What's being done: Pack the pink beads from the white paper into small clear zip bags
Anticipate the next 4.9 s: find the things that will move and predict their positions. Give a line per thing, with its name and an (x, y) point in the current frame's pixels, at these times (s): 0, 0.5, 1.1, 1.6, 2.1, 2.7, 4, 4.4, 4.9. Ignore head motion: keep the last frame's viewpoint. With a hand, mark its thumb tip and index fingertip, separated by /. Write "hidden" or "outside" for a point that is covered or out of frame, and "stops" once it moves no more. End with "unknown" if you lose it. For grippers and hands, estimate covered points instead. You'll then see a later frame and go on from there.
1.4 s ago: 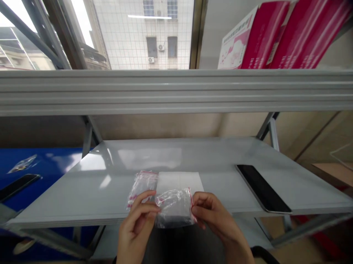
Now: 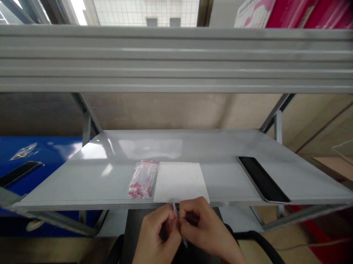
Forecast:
small clear zip bag with red strip: (178, 219) (184, 222) (181, 224) (173, 226) (177, 233) (176, 237) (190, 174) (191, 173) (191, 171)
small bunch of pink beads: hidden hidden hidden (169, 241) (176, 251) (177, 250) hidden hidden (196, 170)
left hand: (175, 219)/(172, 236) (192, 239)/(179, 209) (193, 244)/(185, 198) (175, 218)/(182, 202) (177, 216)/(189, 207) (177, 216)/(185, 205) (191, 177)/(190, 169) (191, 176)/(191, 167) (194, 175)/(192, 166)
right hand: (182, 228)/(186, 232) (191, 224)/(194, 228) (191, 217)/(197, 224) (191, 203)/(191, 210) (188, 215)/(190, 233) (186, 209)/(185, 223) (198, 167)/(191, 160) (197, 168)/(191, 161) (198, 170)/(191, 161)

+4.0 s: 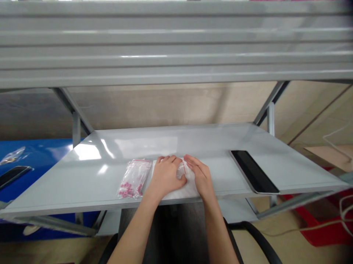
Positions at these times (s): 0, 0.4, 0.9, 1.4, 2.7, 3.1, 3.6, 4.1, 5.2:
small clear zip bag with red strip: (181, 171) (183, 169) (183, 168) (182, 166) (185, 186) (189, 190) (188, 201) (193, 200) (190, 198)
left hand: (183, 174)/(183, 165) (184, 173)/(183, 164) (186, 171)/(184, 163) (183, 172)/(182, 164) (190, 189)/(189, 171) (183, 190)/(182, 172) (181, 190)/(181, 198) (185, 194)/(186, 201) (187, 193)/(188, 199)
right hand: (190, 163)/(183, 157) (189, 164)/(183, 158) (190, 166)/(183, 157) (189, 166)/(184, 157) (192, 182)/(190, 167) (191, 185)/(191, 190) (192, 195)/(189, 191) (193, 196)/(194, 198) (194, 194)/(195, 196)

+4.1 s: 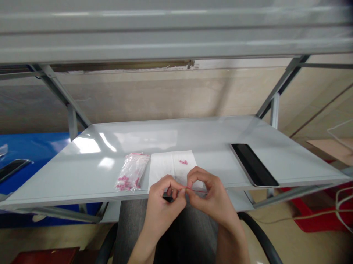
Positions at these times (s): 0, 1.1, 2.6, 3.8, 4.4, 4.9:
small clear zip bag with red strip: (189, 195) (186, 193) (205, 168) stops
small clear zip bag with red strip: hidden hidden (133, 170) (159, 169) (167, 192) (160, 199)
left hand: (182, 189)/(183, 195) (183, 187)/(184, 194) (181, 178)/(191, 172) (142, 185)/(154, 177) (151, 198)/(154, 195) (160, 197)/(160, 215)
right hand: (190, 191)/(190, 192) (191, 188)/(191, 191) (211, 155)/(204, 151) (172, 166)/(174, 176) (164, 205)/(173, 201) (156, 207)/(165, 212)

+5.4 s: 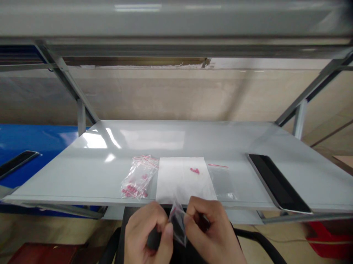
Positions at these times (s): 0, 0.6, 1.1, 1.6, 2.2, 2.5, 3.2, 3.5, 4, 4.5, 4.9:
small clear zip bag with red strip: (178, 220) (180, 219) (175, 212) (171, 213) (170, 226) (170, 223) (170, 192) (179, 198) (189, 213) (173, 193) (179, 169)
small bunch of pink beads: hidden hidden (163, 217) (164, 229) (165, 247) (168, 241) hidden hidden hidden (162, 197) hidden
left hand: (169, 222)/(164, 236) (183, 226)/(182, 192) (180, 211)/(175, 194) (181, 216)/(182, 199) (177, 229)/(185, 201) (176, 220)/(182, 197) (175, 202)/(174, 177) (184, 207)/(186, 182) (196, 225)/(202, 200) (180, 197)/(181, 177) (182, 175)/(183, 161)
right hand: (185, 218)/(197, 233) (185, 213)/(196, 231) (189, 208)/(190, 212) (175, 216)/(168, 215) (183, 210)/(180, 223) (183, 205)/(183, 217) (182, 194)/(177, 192) (198, 190)/(194, 192) (196, 206)/(199, 207) (192, 191)/(185, 189) (187, 200)/(180, 192)

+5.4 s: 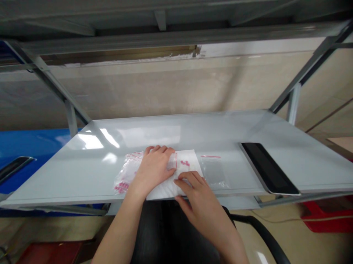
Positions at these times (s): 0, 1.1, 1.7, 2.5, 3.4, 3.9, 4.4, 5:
small clear zip bag with red strip: (172, 161) (177, 158) (170, 167) (187, 206) (189, 198) (189, 198) (192, 199) (189, 197)
left hand: (173, 166)/(175, 154) (172, 163)/(176, 153) (174, 169)/(171, 153) (183, 191)/(185, 196) (182, 190)/(182, 198) (184, 189)/(185, 195) (188, 191)/(189, 195) (183, 186)/(181, 191)
right hand: (180, 195)/(173, 187) (183, 192)/(173, 186) (196, 176)/(197, 155) (190, 203)/(194, 212) (190, 192)/(190, 196) (191, 191)/(192, 195) (194, 194)/(194, 197) (198, 186)/(200, 190)

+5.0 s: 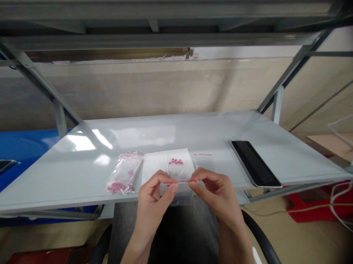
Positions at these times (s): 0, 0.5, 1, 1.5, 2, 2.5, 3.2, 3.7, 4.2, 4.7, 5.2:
small clear zip bag with red strip: (181, 193) (201, 188) (209, 166) (207, 170) stops
small clear zip bag with red strip: (125, 174) (125, 174) (125, 174) (125, 174) (116, 177) (144, 185) (148, 189) (148, 215) (145, 225) (149, 214) (147, 215)
left hand: (175, 183)/(174, 188) (202, 175)/(202, 179) (199, 169)/(207, 168) (154, 179)/(160, 172) (118, 182)/(122, 181) (137, 191)/(146, 190) (136, 188)/(137, 189) (144, 214)/(142, 221) (153, 212)/(149, 231) (149, 215)/(147, 231) (146, 213)/(142, 233)
right hand: (189, 182)/(191, 186) (206, 173)/(206, 178) (220, 152)/(215, 151) (184, 167)/(172, 160) (139, 186)/(126, 182) (163, 177)/(167, 186) (169, 188)/(170, 195) (150, 218)/(162, 213) (148, 228)/(157, 225) (161, 221)/(167, 232) (162, 219)/(172, 230)

